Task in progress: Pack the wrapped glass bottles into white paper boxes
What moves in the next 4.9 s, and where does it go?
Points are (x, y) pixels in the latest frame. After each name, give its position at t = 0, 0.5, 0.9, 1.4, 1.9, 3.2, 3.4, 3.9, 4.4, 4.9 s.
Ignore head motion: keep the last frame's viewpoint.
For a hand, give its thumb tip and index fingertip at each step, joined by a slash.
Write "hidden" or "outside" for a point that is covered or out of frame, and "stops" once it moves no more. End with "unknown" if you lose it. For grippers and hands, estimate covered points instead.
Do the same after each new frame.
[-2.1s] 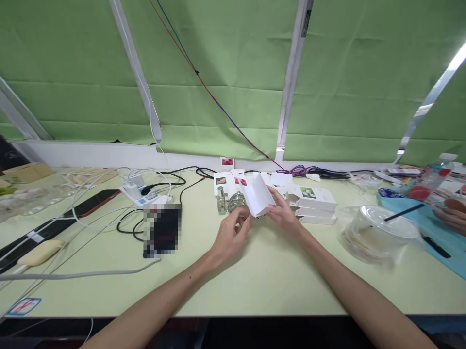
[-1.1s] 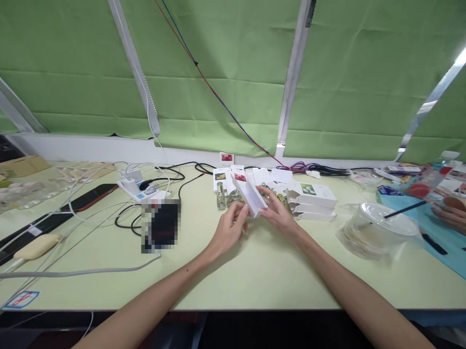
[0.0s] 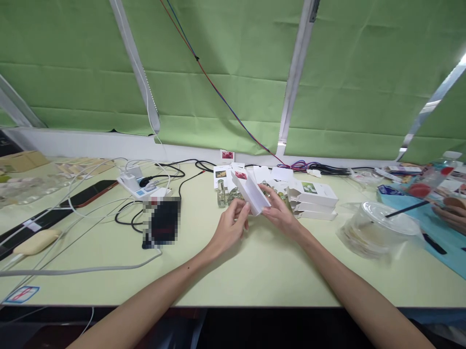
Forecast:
folded white paper insert: (252, 194) (251, 194) (251, 194) (251, 194) (251, 194) (249, 194) (249, 194) (249, 194) (254, 198) (260, 205)
left hand: (250, 205)/(250, 213) (251, 206)/(250, 213) (252, 207)/(249, 213) (252, 207)/(249, 215) (250, 207)/(252, 219) (256, 212)/(253, 220) (256, 212)/(252, 221) (255, 211)/(252, 220) (260, 218)/(253, 222) (264, 227)/(253, 227)
right hand: (263, 208)/(257, 187) (261, 210)/(256, 187) (261, 211)/(256, 188) (260, 213)/(256, 188) (258, 214)/(255, 189) (256, 214)/(252, 189) (255, 213)/(252, 190) (254, 216)/(252, 189) (266, 205)/(255, 186) (265, 205)/(258, 184)

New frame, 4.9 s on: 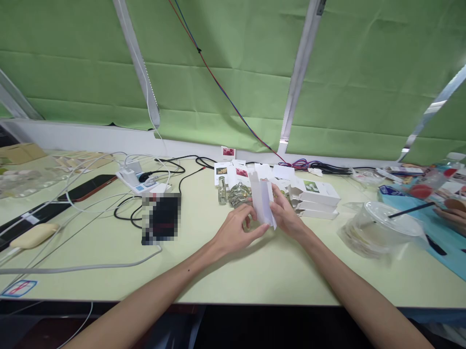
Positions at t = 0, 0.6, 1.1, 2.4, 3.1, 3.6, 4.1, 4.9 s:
folded white paper insert: (264, 203) (267, 208) (274, 217) (272, 226) stops
left hand: (268, 225)/(256, 225) (269, 231)/(254, 230) (265, 234)/(255, 224) (264, 224)/(257, 222) (253, 220)/(244, 234) (252, 217)/(243, 232) (253, 218)/(243, 232) (254, 220)/(243, 233)
right hand: (270, 202)/(262, 181) (270, 199)/(270, 177) (293, 187)/(291, 176) (255, 169)/(254, 175) unknown

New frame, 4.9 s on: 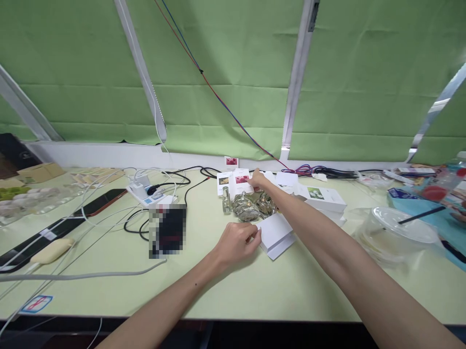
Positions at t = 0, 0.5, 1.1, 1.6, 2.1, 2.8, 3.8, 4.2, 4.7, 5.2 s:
white box with pink flower picture: (242, 180) (243, 179) (243, 178) (259, 162) (269, 186) (265, 198) (260, 199) (261, 204) (269, 206) (269, 207)
left hand: (258, 231)/(247, 244) (260, 234)/(249, 248) (260, 236)/(248, 250) (258, 226)/(249, 241) (251, 209)/(250, 224) (251, 212)/(244, 202) (245, 207)/(251, 203) (247, 210)/(250, 223) (253, 213)/(254, 225) (253, 212)/(246, 215)

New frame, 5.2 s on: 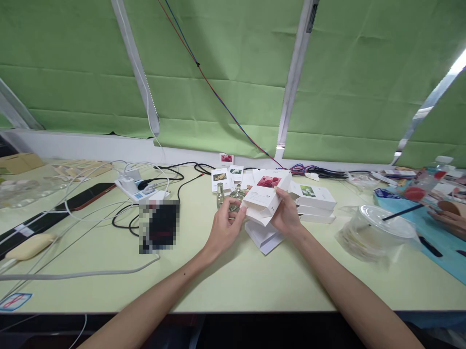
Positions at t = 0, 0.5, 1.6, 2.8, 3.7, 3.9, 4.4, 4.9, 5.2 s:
left hand: (247, 207)/(240, 209) (249, 209)/(242, 211) (254, 215)/(248, 211) (254, 215)/(247, 218) (253, 218)/(252, 209) (253, 216)/(250, 208) (252, 212)/(246, 205) stops
right hand: (274, 188)/(263, 184) (275, 187)/(264, 184) (270, 192)/(262, 184) (267, 194)/(263, 190) (272, 190)/(268, 184) stops

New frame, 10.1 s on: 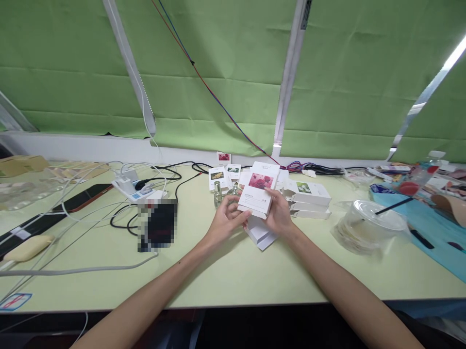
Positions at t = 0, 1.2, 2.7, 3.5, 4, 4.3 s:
left hand: (253, 211)/(240, 203) (253, 211)/(240, 202) (252, 208)/(242, 203) (246, 205)/(236, 198) (248, 210)/(237, 194) (249, 210)/(237, 194)

